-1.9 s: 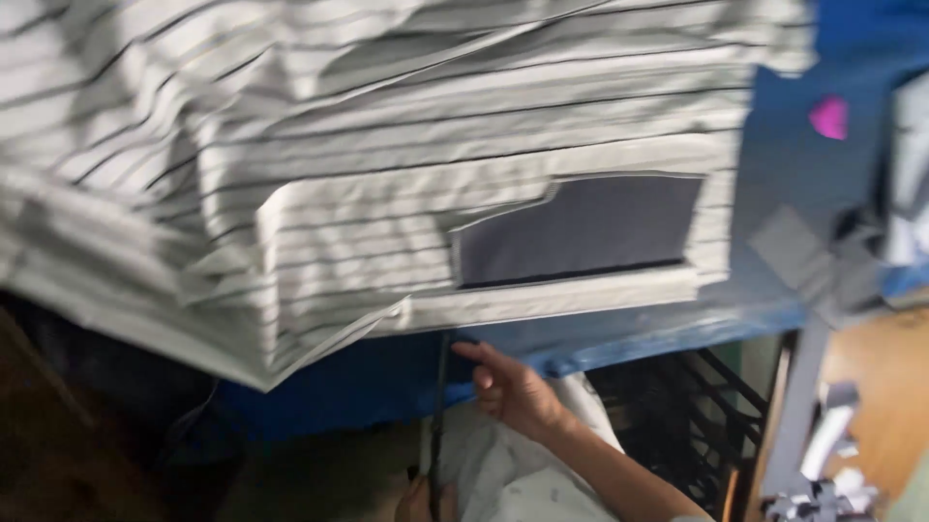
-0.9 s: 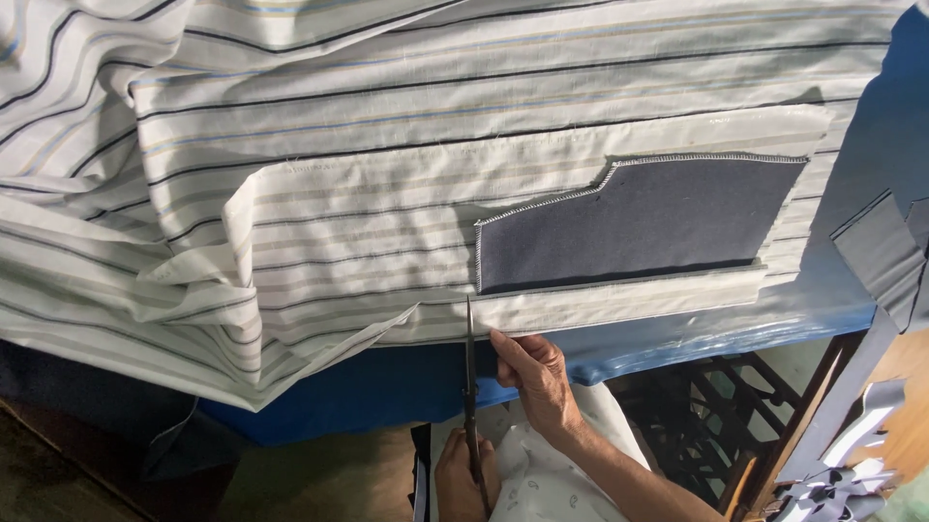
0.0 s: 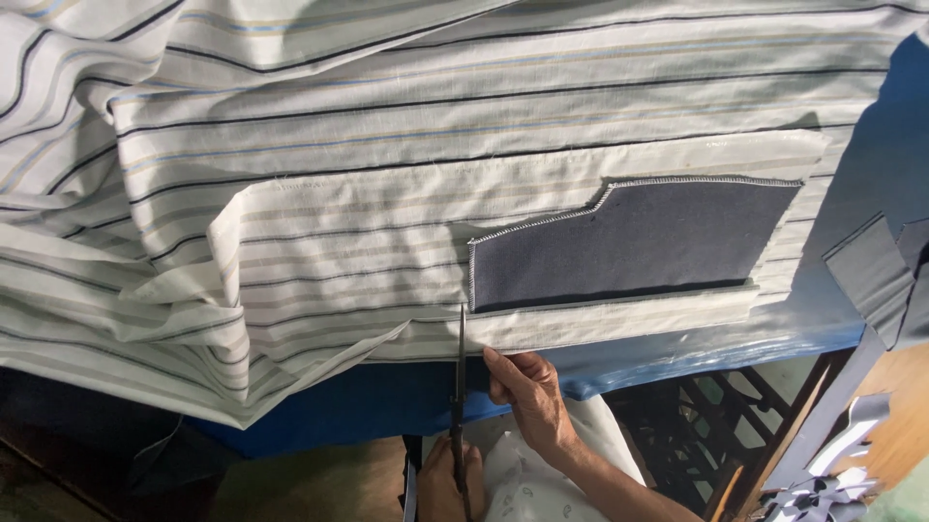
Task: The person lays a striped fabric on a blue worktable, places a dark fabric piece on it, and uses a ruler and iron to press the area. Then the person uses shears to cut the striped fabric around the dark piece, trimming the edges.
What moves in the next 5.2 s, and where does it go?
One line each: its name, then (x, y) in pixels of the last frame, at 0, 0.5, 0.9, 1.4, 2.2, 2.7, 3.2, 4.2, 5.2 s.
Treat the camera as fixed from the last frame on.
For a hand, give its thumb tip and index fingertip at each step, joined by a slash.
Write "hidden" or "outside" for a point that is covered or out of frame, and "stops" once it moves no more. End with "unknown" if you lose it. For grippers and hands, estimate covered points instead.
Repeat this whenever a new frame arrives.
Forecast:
large dark metal shears: (459, 406) (460, 391) (461, 381) (458, 373) (435, 396) (354, 399) (283, 401) (316, 333) (277, 277)
white striped fabric: (341, 177) (339, 180) (339, 183) (345, 179) (343, 170) (338, 151) (324, 86) (439, 23) (439, 23)
left hand: (472, 452)/(472, 463) (469, 443)/(470, 462) (471, 433)/(477, 444) (470, 421)/(475, 437) (444, 467)/(446, 474) unknown
right hand: (487, 356)/(508, 392) (484, 356)/(501, 395) (484, 359)/(502, 397) (483, 359)/(497, 396) (488, 354)/(467, 401) (360, 340)/(375, 378) (260, 245)/(294, 145) (546, 337)/(594, 332) (537, 337)/(596, 340)

